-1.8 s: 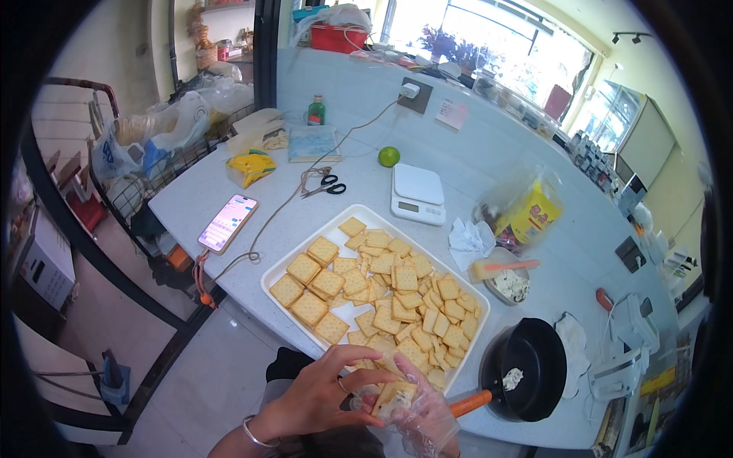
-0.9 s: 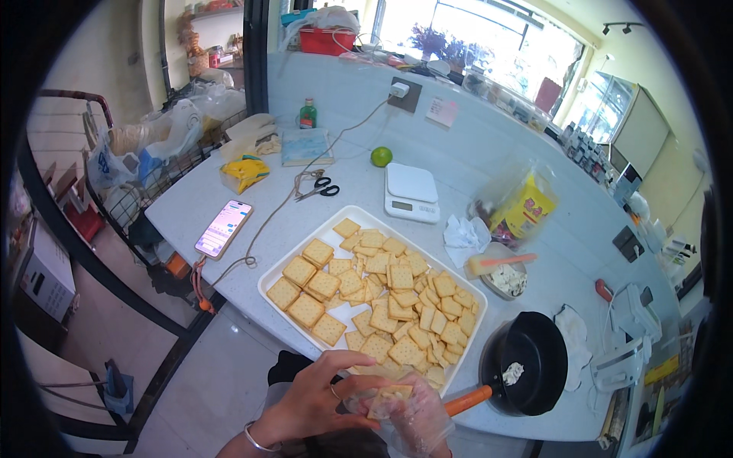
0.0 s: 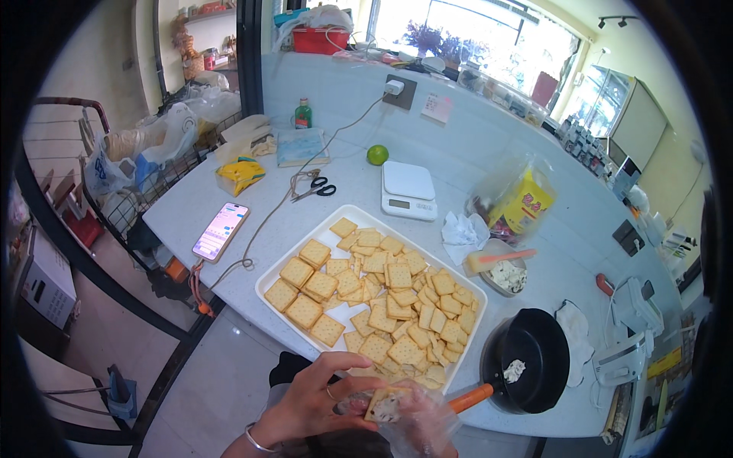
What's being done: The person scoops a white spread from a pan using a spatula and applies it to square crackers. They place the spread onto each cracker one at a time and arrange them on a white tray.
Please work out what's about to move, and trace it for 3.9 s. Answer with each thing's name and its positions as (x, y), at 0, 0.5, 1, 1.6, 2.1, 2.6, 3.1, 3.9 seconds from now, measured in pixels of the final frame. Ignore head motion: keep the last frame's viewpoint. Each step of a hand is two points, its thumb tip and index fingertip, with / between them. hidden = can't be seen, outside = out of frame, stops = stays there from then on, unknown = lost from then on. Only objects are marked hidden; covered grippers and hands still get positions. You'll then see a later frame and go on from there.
right hand: (394, 395)/(381, 392) (383, 395)/(378, 393) (378, 399)/(377, 393) (381, 415)/(377, 390) (380, 395)/(385, 395) (386, 407)/(377, 393) (385, 405)/(377, 394) (375, 407)/(373, 399)

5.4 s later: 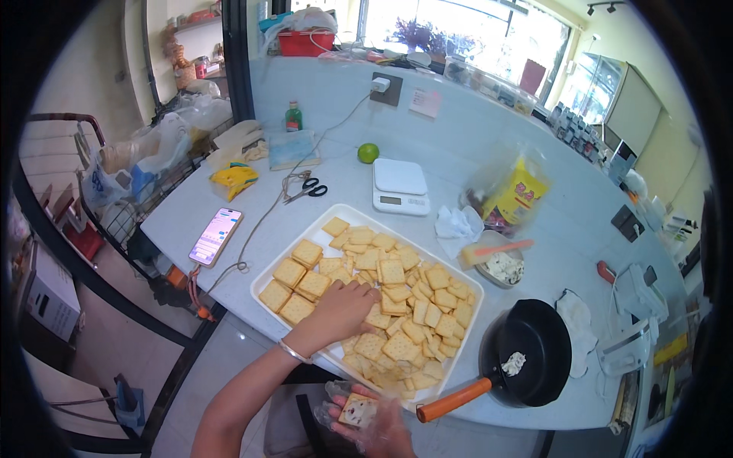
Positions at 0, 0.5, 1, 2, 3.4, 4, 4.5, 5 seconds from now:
square cracker with white filling: (359, 411) (356, 398) (362, 393) (364, 391) (371, 387) (372, 377) stops
plain square cracker: hidden (352, 348) (369, 312) (364, 386) (370, 384) (369, 374) stops
left hand: (372, 330)/(376, 302) (345, 359)/(352, 327) (368, 327)/(367, 296) (358, 401)/(376, 369) (370, 400)/(364, 368) (368, 388)/(376, 356) (368, 392)/(379, 359) (367, 394)/(377, 360)
right hand: (384, 398)/(352, 389) (419, 385)/(354, 374) (411, 380)/(365, 367) (414, 376)/(364, 365) (412, 394)/(379, 365) (381, 372)/(377, 362) (382, 375)/(380, 361) (378, 379)/(378, 363)

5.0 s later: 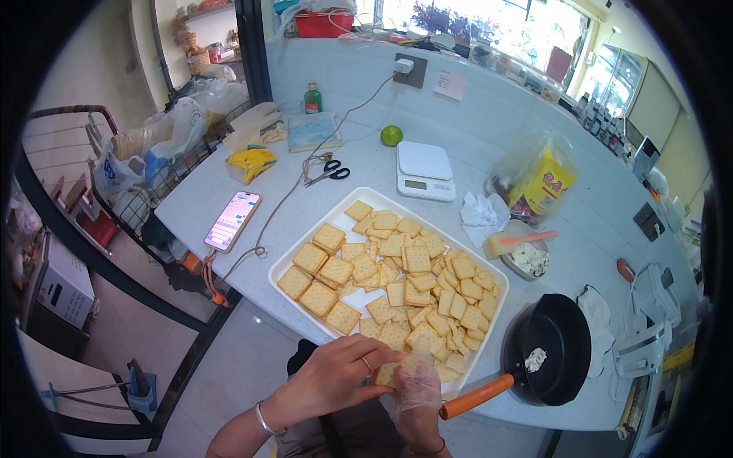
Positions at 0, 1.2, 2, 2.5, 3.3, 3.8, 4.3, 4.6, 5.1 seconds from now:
square cracker with white filling: (391, 374) hidden (344, 226) stops
plain square cracker: (388, 372) hidden (344, 224) stops
square cracker: hidden hidden hidden hidden (416, 255) (368, 301) (374, 306) (381, 313) (383, 316)
sticky lump of white spread: (535, 360) (535, 360) (535, 360) (528, 360) (520, 361) (524, 362) (526, 357) (524, 357) (542, 348)
left hand: (388, 389)/(401, 354) (335, 222)/(351, 205) (354, 227)/(352, 215) (441, 440)/(453, 423) (415, 267)/(414, 245) (348, 288)/(364, 296) (371, 315)/(364, 288) (376, 331)/(372, 295) (377, 337)/(375, 299)
right hand: (399, 372)/(400, 356) (418, 365)/(397, 345) (399, 376)/(430, 340) (594, 419)/(602, 355) (531, 362)/(532, 350) (536, 357)/(532, 353) (536, 356)/(534, 352) (538, 355)/(538, 353) (562, 346)/(551, 332)

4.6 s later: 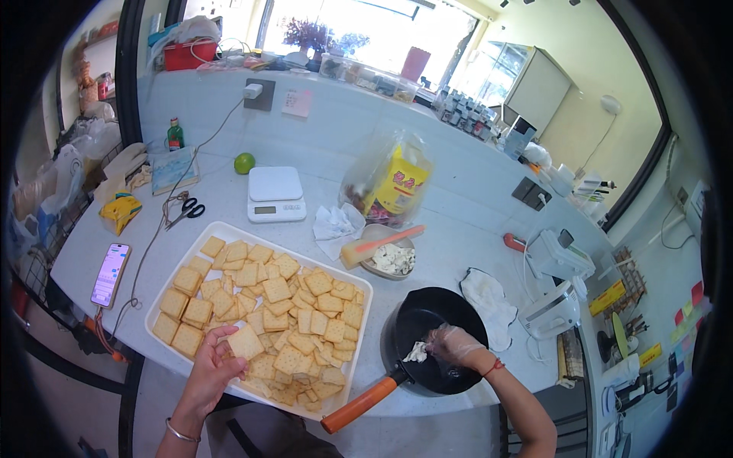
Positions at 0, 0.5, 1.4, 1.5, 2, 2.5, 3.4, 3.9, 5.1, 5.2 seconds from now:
square cracker: (245, 343) (247, 346) (255, 352) (254, 354) (295, 378) (296, 366) (285, 310) (258, 314) (252, 318) (249, 319)
small dollop of white spread: hidden (442, 333) hidden hidden hidden (301, 365) (292, 308) (262, 313) (256, 318) (253, 319)
sticky lump of white spread: (416, 352) (428, 341) (427, 331) (419, 342) stops
left hand: (245, 362)/(234, 328) (246, 367)/(237, 331) (254, 377)/(244, 337) (255, 378)/(246, 339) (300, 406)/(297, 357) (297, 384)/(286, 336) (286, 337)/(271, 290) (263, 341)/(237, 294) (253, 349)/(225, 299) (250, 349)/(224, 300)
right hand: (431, 347)/(431, 344) (452, 333)/(435, 323) (460, 311)/(456, 322) (465, 305)/(454, 312) (295, 373)/(287, 338) (299, 360)/(277, 335) (284, 309)/(290, 271) (275, 298)/(253, 288) (271, 310)/(255, 310) (269, 315)/(256, 310)

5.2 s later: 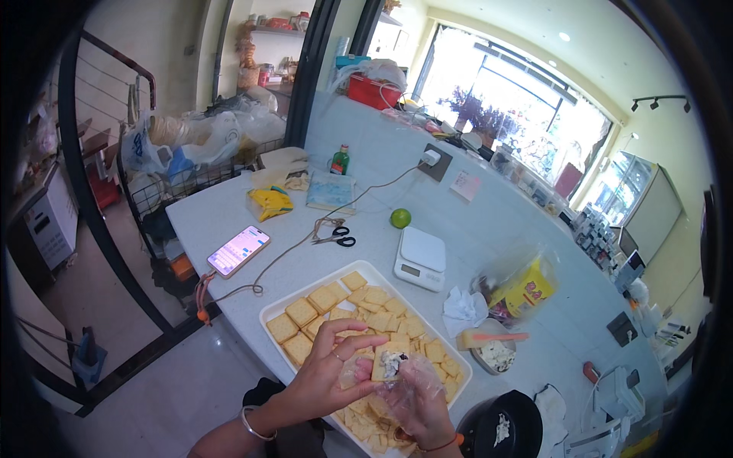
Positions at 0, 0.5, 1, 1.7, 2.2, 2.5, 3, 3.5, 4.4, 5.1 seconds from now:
square cracker: (391, 362) (401, 371) (396, 370) (388, 362) (389, 369) stops
small dollop of white spread: (394, 363) (397, 367) (400, 372) (390, 363) (391, 368) (389, 370) (392, 372) (386, 377) (390, 379) (388, 372)
left hand: (380, 385)/(383, 340) (387, 395)/(397, 350) (383, 396)/(391, 346) (378, 387)/(381, 341) (378, 393)/(380, 345) (376, 394)/(378, 346) (376, 395)/(383, 350) stops
right hand: (407, 365)/(394, 355) (393, 373)/(385, 356) (393, 376)/(383, 359) (404, 365)/(392, 351) (386, 380)/(382, 358) (379, 385)/(379, 360) (385, 376)/(376, 362) (391, 380)/(378, 358) (393, 373)/(378, 362) (394, 368)/(384, 370)

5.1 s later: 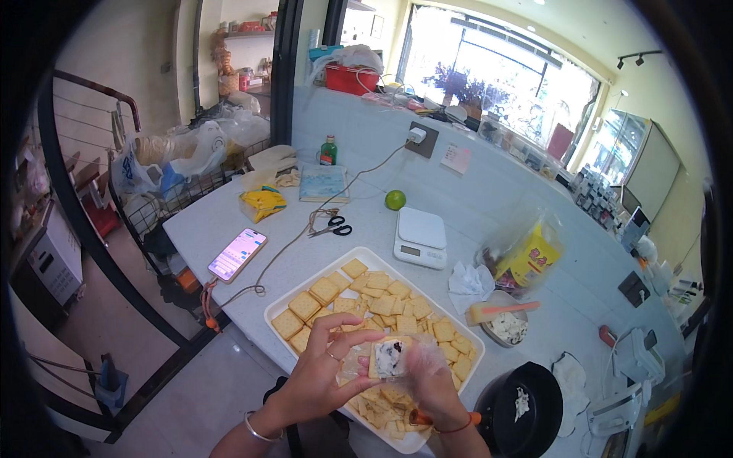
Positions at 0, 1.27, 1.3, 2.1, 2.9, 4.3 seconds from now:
square cracker: (391, 357) (387, 353) (387, 353) (403, 360) (421, 339) (441, 424)
small dollop of white spread: (392, 357) (389, 353) (389, 353) (404, 360) (423, 341) (442, 424)
left hand: (377, 382)/(382, 335) (375, 379)/(376, 331) (375, 379)/(375, 330) (381, 382)/(391, 341) (389, 376)/(389, 329) (381, 364)/(385, 340)
right hand: (398, 353)/(389, 355) (411, 348)/(379, 347) (410, 349)/(378, 347) (392, 355)/(382, 358) (433, 331)/(418, 319) (501, 428)/(459, 389)

